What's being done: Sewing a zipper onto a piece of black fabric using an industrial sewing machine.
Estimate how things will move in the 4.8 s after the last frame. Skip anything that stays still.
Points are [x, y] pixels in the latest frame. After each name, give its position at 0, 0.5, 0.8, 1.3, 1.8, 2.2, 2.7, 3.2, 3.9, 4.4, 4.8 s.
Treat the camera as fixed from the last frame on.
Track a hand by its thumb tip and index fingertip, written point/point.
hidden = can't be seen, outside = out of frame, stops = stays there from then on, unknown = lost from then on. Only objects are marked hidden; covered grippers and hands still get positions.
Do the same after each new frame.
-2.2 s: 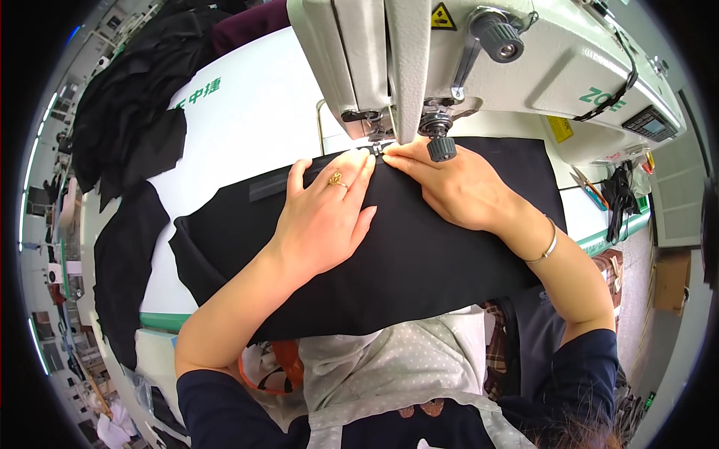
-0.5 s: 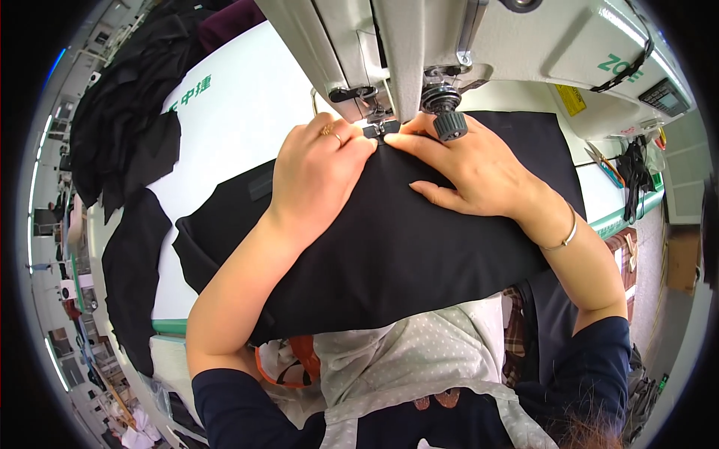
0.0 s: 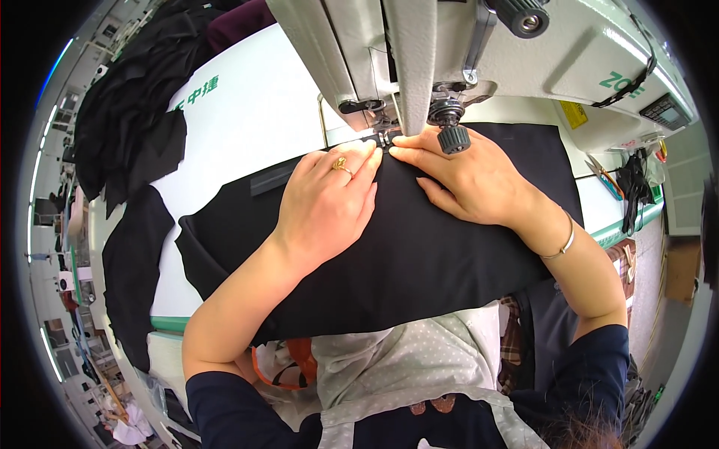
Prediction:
black fabric panel: [393, 236] [394, 231] [392, 229] [393, 226] [393, 231] [393, 229] [390, 232] [389, 221] [337, 185] [315, 170] [311, 166]
black zipper: [309, 166] [307, 164] [308, 162] [308, 160] [309, 163] [308, 162] [306, 165] [316, 138] [381, 121] [385, 137] [390, 139]
orange and teal thread snips: [604, 178] [604, 178] [604, 178] [604, 178] [604, 178] [604, 178] [604, 178] [604, 178] [604, 178] [591, 167] [480, 155]
left hand: [371, 187]/[376, 151] [365, 178]/[376, 150] [361, 176]/[375, 148] [360, 175]/[375, 148] [361, 178]/[377, 150] [359, 175]/[376, 148] [359, 183]/[373, 147] [293, 220]/[258, 165] [353, 114]/[350, 96] [375, 200]/[385, 163] [373, 196]/[388, 156]
right hand: [423, 182]/[406, 155] [426, 176]/[410, 153] [428, 170]/[402, 146] [428, 170]/[394, 141] [429, 179]/[408, 152] [431, 175]/[406, 148] [428, 173]/[403, 148] [499, 164]/[490, 125] [391, 305]/[385, 236] [600, 184]/[599, 167] [500, 168]/[487, 149]

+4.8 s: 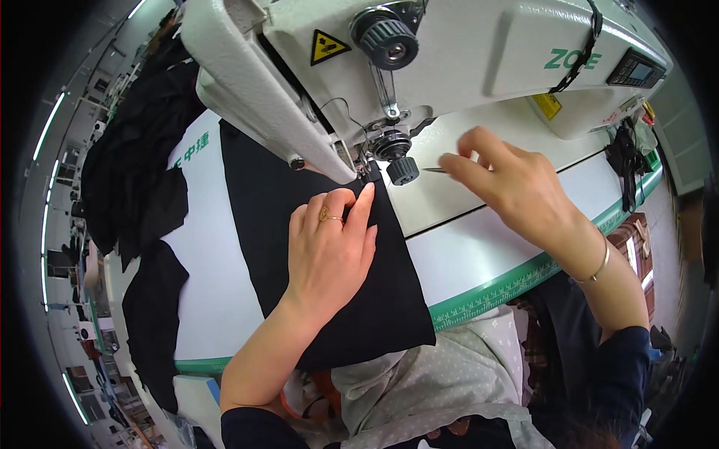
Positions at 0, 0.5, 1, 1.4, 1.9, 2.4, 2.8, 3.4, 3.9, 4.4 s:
black fabric panel: [303, 208] [301, 205] [302, 206] [302, 204] [303, 202] [302, 202] [301, 203] [320, 218] [312, 212] [308, 201]
orange and teal thread snips: [455, 171] [423, 188] [398, 183] [389, 181] [385, 180] [381, 179] [381, 177] [448, 149] [453, 132] [405, 181]
left hand: [365, 228]/[371, 188] [364, 225]/[368, 183] [366, 224]/[368, 181] [375, 239]/[379, 197] [377, 245]/[389, 203] unknown
right hand: [480, 179]/[463, 163] [429, 187]/[439, 174] [416, 191]/[425, 195] [413, 192]/[417, 188] [409, 194]/[415, 189] [402, 194]/[412, 188] [404, 192]/[410, 186] [442, 157]/[454, 146] [450, 146]/[461, 125] [426, 187]/[429, 182]

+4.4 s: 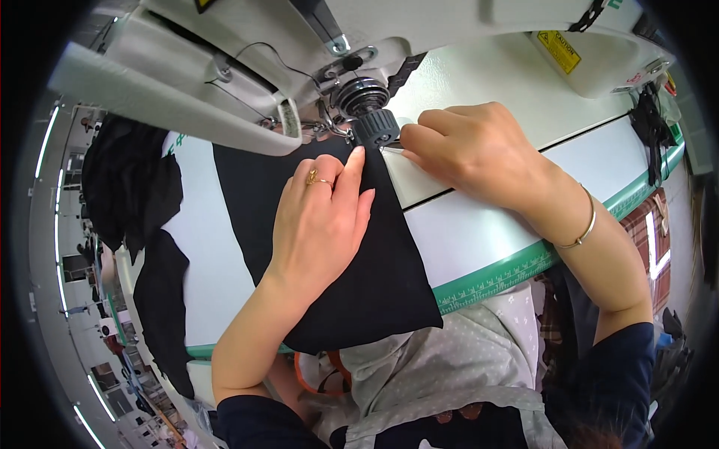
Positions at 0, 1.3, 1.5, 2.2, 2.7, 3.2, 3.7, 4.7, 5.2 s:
black fabric panel: [298, 174] [332, 198] [345, 192] [304, 188] [297, 181] [291, 193] [309, 184] [305, 191] [303, 192]
black zipper: hidden [346, 128] [355, 124] [357, 136] [338, 174] [357, 173] [374, 198] [378, 200] [381, 202]
orange and teal thread snips: [399, 144] hidden hidden [470, 90] stops
left hand: [355, 192]/[360, 150] [349, 191]/[351, 152] [327, 165]/[337, 148] [284, 113]/[283, 96] [320, 226]/[319, 226] [379, 224]/[379, 211] [379, 265]/[372, 260] [400, 293]/[401, 290] [407, 304]/[400, 292]
right hand: [428, 150]/[430, 144] [389, 145]/[380, 137] [399, 140]/[391, 129] [402, 263]/[355, 212] [406, 249]/[372, 193] [406, 199]/[411, 184] [439, 295]/[448, 269] [426, 286]/[406, 255] [440, 287]/[422, 277]

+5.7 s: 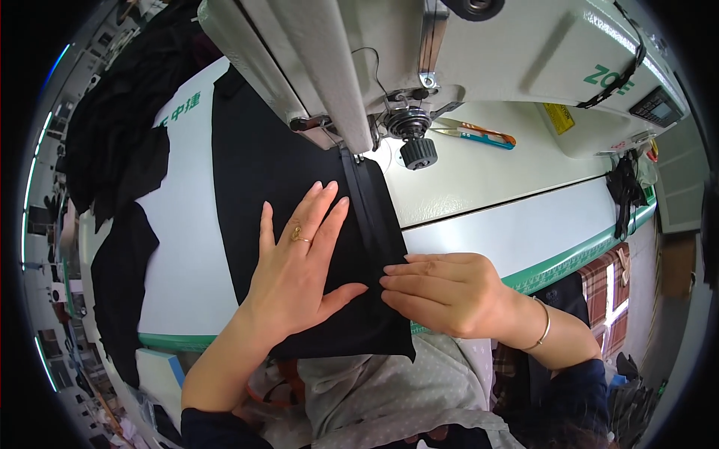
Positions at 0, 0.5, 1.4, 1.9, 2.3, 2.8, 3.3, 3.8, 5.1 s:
black fabric panel: [294, 191] [294, 190] [291, 172] [287, 165] [282, 157] [286, 165] [287, 168] [291, 166] [288, 158]
black zipper: [368, 219] [369, 222] [362, 199] [362, 191] [362, 185] [356, 183] [359, 179] stops
left hand: [356, 285]/[343, 201] [348, 270]/[368, 199] [328, 236]/[357, 192] [341, 203]/[342, 174] [337, 190]/[336, 180] [326, 141]/[318, 145] [359, 245]/[364, 225] [359, 237]/[365, 230] [346, 197]/[348, 190]
right hand: [401, 303]/[394, 294] [404, 288]/[401, 281] [400, 249]/[396, 243] [391, 238]/[389, 232] [391, 237]/[399, 235] [387, 237]/[401, 235] [410, 240]/[404, 226] [419, 240]/[404, 221] [410, 241]/[392, 214]

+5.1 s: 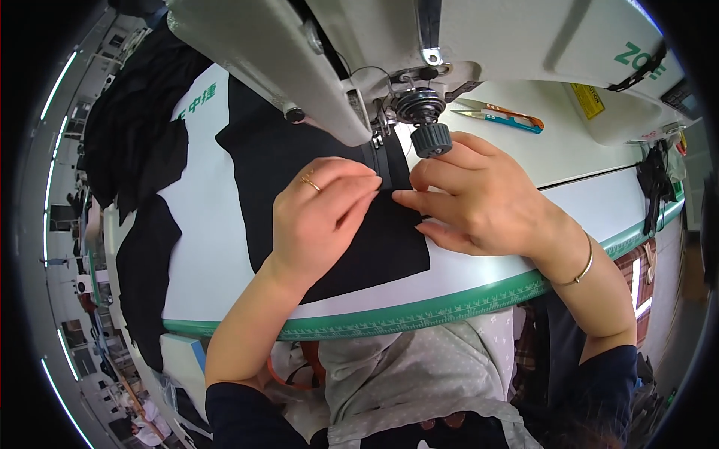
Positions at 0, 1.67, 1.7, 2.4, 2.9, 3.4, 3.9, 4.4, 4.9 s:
black fabric panel: [303, 146] [303, 143] [301, 143] [296, 137] [293, 135] [295, 133] [319, 138] [320, 133] [400, 120]
black zipper: [380, 161] [382, 158] [382, 158] [380, 154] [380, 151] [376, 148] [362, 142] [362, 142] [403, 137]
orange and teal thread snips: [501, 116] [501, 116] [501, 116] [501, 116] [501, 116] [498, 105] [492, 114] [484, 124] [475, 137]
left hand: [366, 184]/[367, 177] [369, 177]/[370, 174] [369, 176]/[370, 174] [367, 160]/[365, 160] [365, 157]/[364, 156] [360, 167]/[366, 153] [341, 188]/[331, 145] [318, 183]/[307, 130] [335, 132]/[336, 120]
right hand: [433, 230]/[413, 202] [429, 212]/[410, 177] [429, 211]/[410, 176] [426, 198]/[411, 161] [427, 195]/[408, 157] [513, 118]/[510, 100] [473, 58]/[478, 64] [418, 35]/[417, 27] [467, 127]/[457, 100]

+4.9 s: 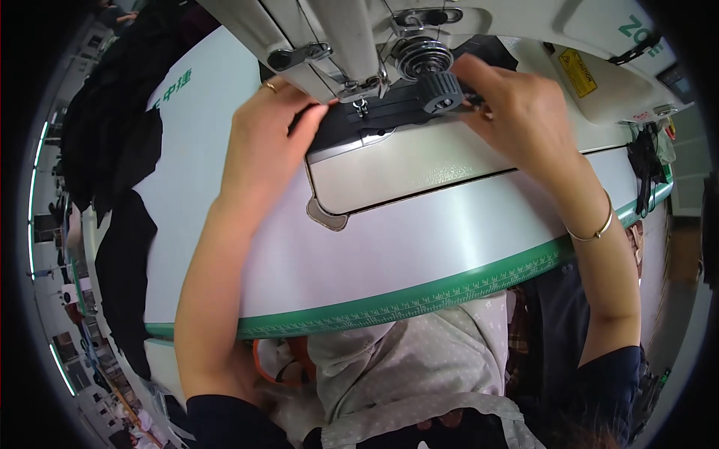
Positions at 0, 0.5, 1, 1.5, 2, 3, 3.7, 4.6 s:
black zipper: [393, 110] [390, 118] [400, 97] [403, 92] [402, 93] [400, 95] [396, 93] [395, 100]
orange and teal thread snips: [472, 109] [443, 123] [426, 141] [390, 122] [386, 121] [387, 120] [386, 118] [402, 120]
left hand: [317, 111]/[318, 98] [332, 131]/[344, 123] [344, 112]/[323, 124] [346, 109]/[337, 113] [345, 109]/[338, 111] [348, 111]/[340, 112] [347, 110]/[341, 110] [343, 122]/[325, 105]
right hand: [458, 103]/[448, 75] [453, 118]/[408, 102] [435, 152]/[448, 133] [417, 135]/[421, 135] [413, 134]/[416, 130] [405, 135]/[416, 124] [403, 133]/[415, 121] [414, 131]/[426, 120]

